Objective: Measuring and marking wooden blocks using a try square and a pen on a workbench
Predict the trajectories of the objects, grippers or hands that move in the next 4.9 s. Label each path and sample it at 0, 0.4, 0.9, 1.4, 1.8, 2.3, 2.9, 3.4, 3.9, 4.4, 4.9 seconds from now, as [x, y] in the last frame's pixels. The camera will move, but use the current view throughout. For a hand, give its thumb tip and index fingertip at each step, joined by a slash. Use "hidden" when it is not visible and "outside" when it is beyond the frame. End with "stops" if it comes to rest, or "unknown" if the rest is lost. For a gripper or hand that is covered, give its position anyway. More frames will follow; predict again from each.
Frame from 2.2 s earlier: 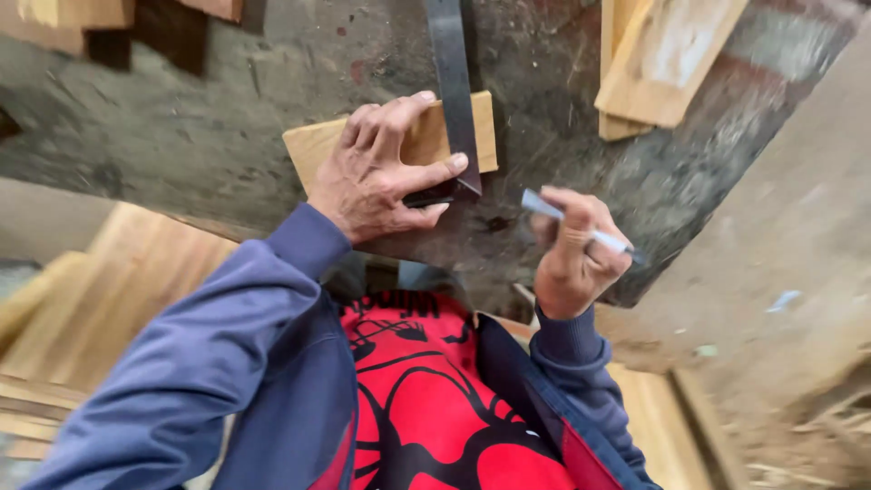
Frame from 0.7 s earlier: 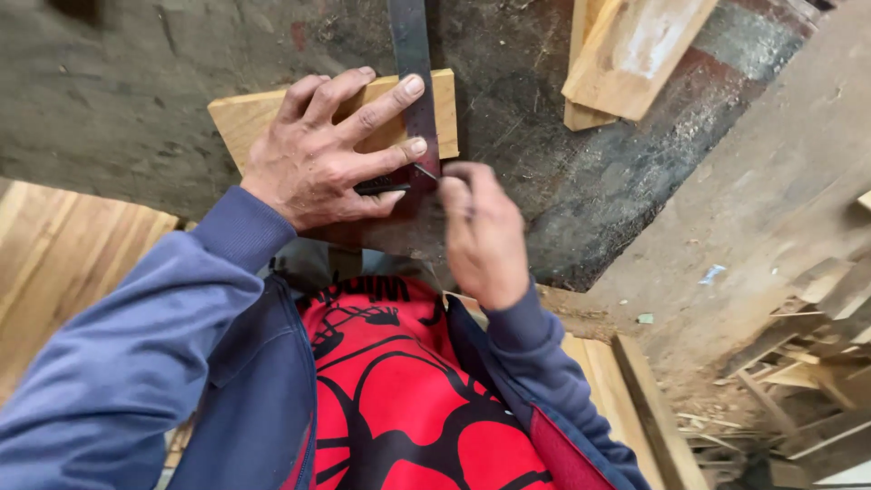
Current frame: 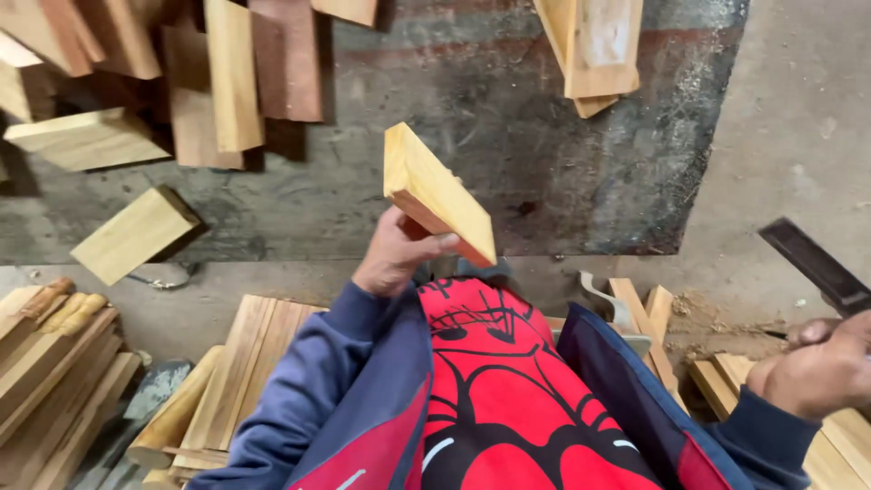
metal try square with black handle: [823, 269] [787, 326] [653, 327] [461, 175] [468, 140] [476, 143] [477, 148] [476, 148] [474, 149] [477, 157] [505, 227]
ballpoint pen: [668, 302] [788, 384] [695, 389] [574, 244] [547, 217] [516, 186] [516, 190] [559, 169] [508, 177] [518, 200] [556, 254]
pale yellow wooden block with pen lines: [435, 195] [419, 197] [423, 181] [423, 181] [437, 181] [439, 189] [439, 193] [439, 189] [436, 191] [437, 195] [423, 192]
left hand: [456, 243]/[449, 194] [428, 202]/[411, 197] [492, 249]/[494, 227] [440, 187]/[448, 171] [437, 131]/[440, 119] [439, 135]/[442, 123] [437, 136]/[442, 125] [440, 137]/[441, 124] [441, 137]/[440, 125] [440, 141]/[440, 128] [439, 194]/[446, 209]
right hand: [866, 311]/[850, 354] [793, 346]/[781, 355] [672, 341]/[641, 348] [533, 226]/[538, 213] [492, 162]/[494, 150] [497, 168]/[498, 158] [498, 172]/[499, 160] [581, 153]/[540, 168] [494, 170]/[496, 158] [503, 190]/[503, 183] [542, 238]/[509, 279]

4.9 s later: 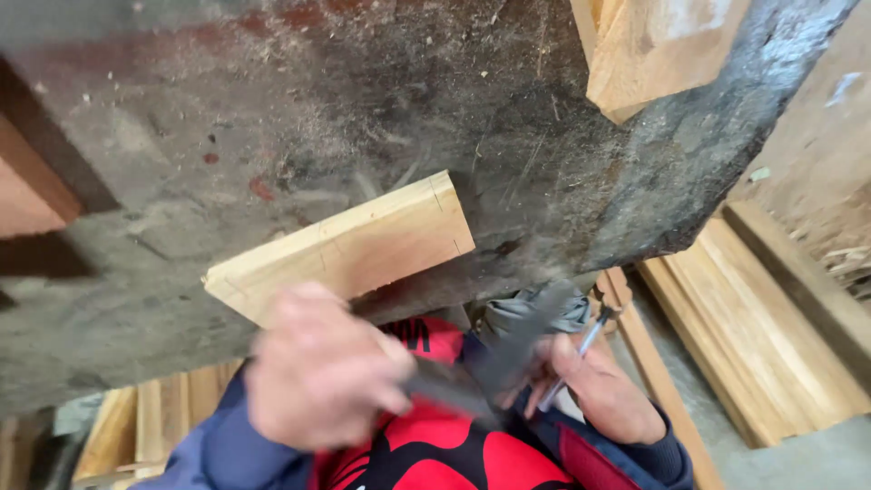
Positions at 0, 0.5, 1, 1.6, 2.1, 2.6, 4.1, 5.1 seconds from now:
metal try square with black handle: [504, 361] [740, 321] [596, 231] [585, 216] [584, 215] [593, 209] [799, 161] [830, 45]
ballpoint pen: [574, 357] [829, 353] [659, 236] [655, 215] [655, 209] [678, 208] [808, 216] [741, 113]
pale yellow wooden block with pen lines: [343, 248] [343, 248] [330, 268] [333, 272] [332, 272] [325, 293] [347, 249] [353, 215]
left hand: [391, 403]/[405, 388] [512, 341]/[523, 314] [416, 296]/[436, 274] [449, 273]/[441, 245] [438, 268]/[441, 244] [390, 368]/[353, 342] [387, 237]/[258, 197] [421, 237]/[287, 238]
right hand: [556, 344]/[505, 384] [786, 291]/[812, 315] [609, 225]/[674, 243] [604, 210]/[650, 224] [603, 205]/[634, 219] [619, 207]/[676, 221] [807, 173]/[727, 215] [773, 90]/[783, 103]

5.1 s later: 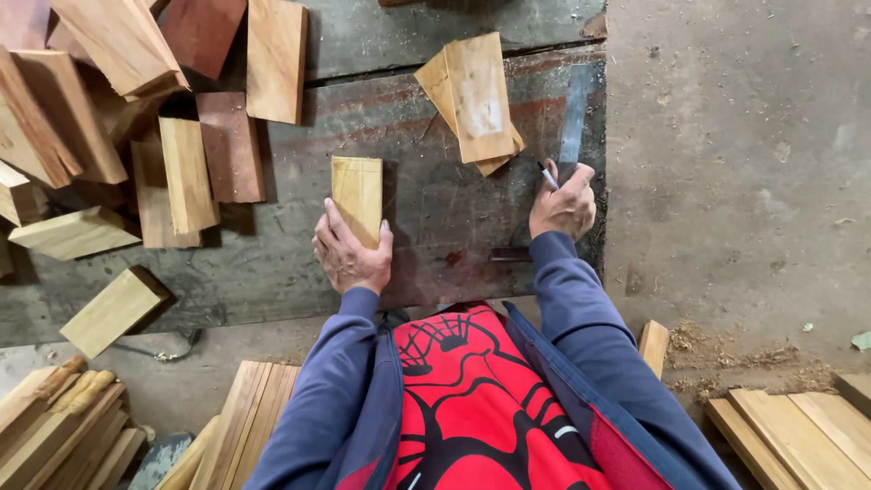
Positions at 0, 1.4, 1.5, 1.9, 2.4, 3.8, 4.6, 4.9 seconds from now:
metal try square with black handle: [570, 143] [561, 149] [561, 146] [563, 151] [561, 148] [513, 250] [451, 253] [423, 257]
ballpoint pen: [548, 176] [542, 179] [543, 179] [545, 178] [541, 183] [518, 284] [464, 275] [443, 272]
pale yellow wooden block with pen lines: [357, 204] outside outside outside hidden hidden hidden hidden
rough-sawn tan wooden block: hidden outside outside outside [324, 214] [314, 267] [293, 275] [294, 258]
left hand: [388, 224]/[327, 200] outside outside outside [342, 226]/[333, 214] [317, 279]/[319, 283] [302, 278]/[308, 268] [365, 284]/[382, 289]
right hand: [549, 161]/[575, 173] [550, 163]/[567, 175] [549, 162]/[567, 174] [552, 163]/[572, 174] [540, 167]/[574, 172] [502, 269]/[517, 270] [453, 269]/[462, 255] [425, 271]/[431, 244]

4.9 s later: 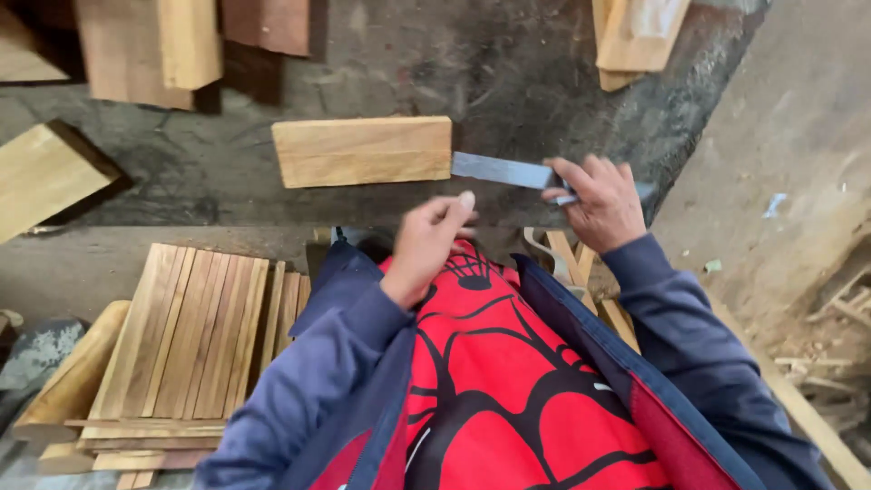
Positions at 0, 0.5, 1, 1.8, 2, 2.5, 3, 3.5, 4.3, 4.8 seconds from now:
metal try square with black handle: [538, 176] [526, 147] [530, 139] [557, 129] [556, 127] [561, 127] [440, 132] [445, 112] [447, 108] [446, 103]
ballpoint pen: [563, 199] [553, 167] [568, 129] [514, 140] [513, 139] [537, 135] [488, 207] [474, 199] [477, 200] [503, 205]
left hand: [470, 201]/[475, 207] [459, 142]/[487, 137] [461, 143]/[486, 137] [462, 143]/[479, 156] [463, 144]/[473, 167] [462, 143]/[471, 174] [390, 21]/[399, 40] [424, 199]/[435, 144] [426, 195]/[436, 153] [424, 192]/[435, 154]
right hand: [542, 195]/[548, 161] [532, 167]/[539, 128] [557, 106]/[532, 120] [477, 113]/[501, 140] [477, 113]/[503, 137] [497, 105]/[521, 133] [464, 206]/[463, 192] [435, 188]/[433, 186] [442, 184]/[436, 180] [506, 171]/[472, 168]

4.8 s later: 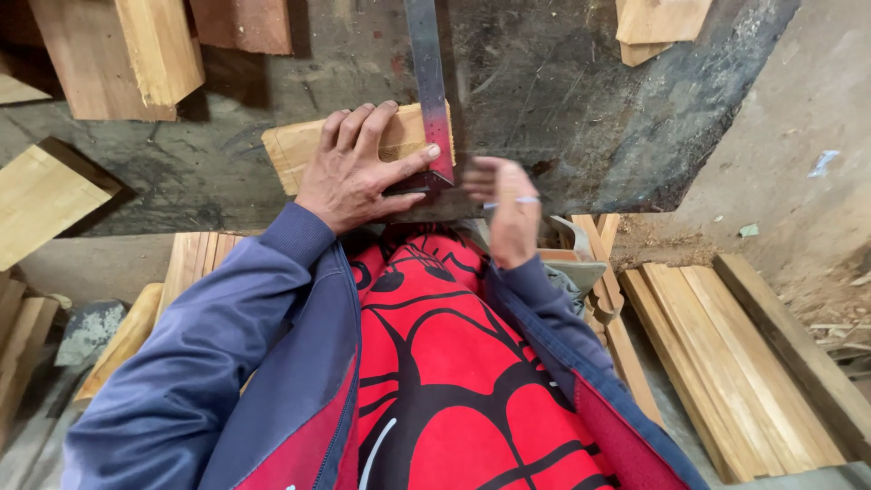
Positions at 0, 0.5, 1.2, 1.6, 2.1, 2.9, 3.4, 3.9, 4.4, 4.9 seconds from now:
metal try square with black handle: [434, 112] [429, 109] [436, 79] [619, 153] [606, 136] [567, 118] stops
ballpoint pen: [510, 201] [471, 158] [474, 187] [676, 207] [651, 120] [805, 77] [804, 80] outside [691, 24] [574, 57]
rough-sawn tan wooden block: [358, 147] [352, 150] [355, 159] [379, 127] outside outside outside outside outside [706, 0]
pair of wooden blocks, top one with white patch: [660, 23] [660, 23] [660, 23] [660, 23] [660, 23] [660, 23] [660, 23] outside [798, 89] [648, 53]
left hand: [425, 192]/[433, 151] [419, 192]/[430, 152] [425, 210]/[436, 144] [390, 181]/[339, 118] outside unknown
right hand: [512, 166]/[476, 161] [457, 146]/[453, 127] [448, 177]/[442, 179] [664, 187]/[660, 173] [641, 118]/[650, 92] [796, 49]/[832, 40] [806, 46]/[844, 38] outside [742, 124]/[783, 106] [569, 202]/[700, 47]

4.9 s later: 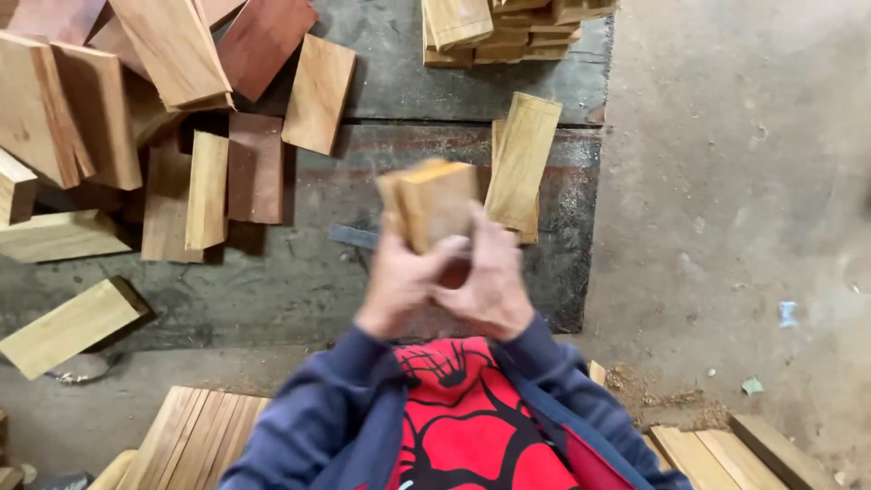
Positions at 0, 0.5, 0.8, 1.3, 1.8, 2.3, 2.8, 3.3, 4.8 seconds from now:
metal try square with black handle: [357, 237] [357, 237] [357, 237] [357, 237] [357, 237] [357, 237] [357, 237] [357, 237] [440, 261]
ballpoint pen: [415, 214] [332, 231] [473, 205] [575, 230] [549, 181] [594, 206] [603, 230] [584, 234] [455, 278]
pale yellow wooden block with pen lines: [523, 161] [523, 161] [523, 161] [523, 161] [526, 157] [572, 185] stops
rough-sawn tan wooden block: [506, 184] [506, 184] [506, 184] [506, 184] [504, 169] [545, 208] stops
pair of wooden blocks, top one with white patch: [431, 207] [310, 205] [159, 138] [171, 93] [189, 115] [189, 115] [189, 115] [189, 115] hidden
honey-brown wooden block with pen lines: [457, 20] [457, 20] [457, 20] [457, 20] [412, 44] [479, 191] [514, 185] [516, 196] [516, 196]
light beige wooden block with pen lines: hidden hidden hidden hidden hidden hidden hidden [454, 17] [288, 303]
left hand: [462, 237]/[427, 197] [332, 218]/[286, 180] [175, 137]/[97, 92] [237, 95]/[220, 71] [442, 48]/[395, 19] [481, 225]/[471, 200] [515, 234]/[497, 185] [454, 29]/[436, 28] [348, 333]/[341, 333]
right hand: [421, 290]/[473, 206] [335, 241]/[335, 202] [470, 209]/[464, 197] [553, 225]/[560, 225] [509, 214]/[557, 180] [547, 231]/[598, 203] [538, 265]/[615, 212] [544, 270]/[598, 213] [440, 280]/[445, 278]

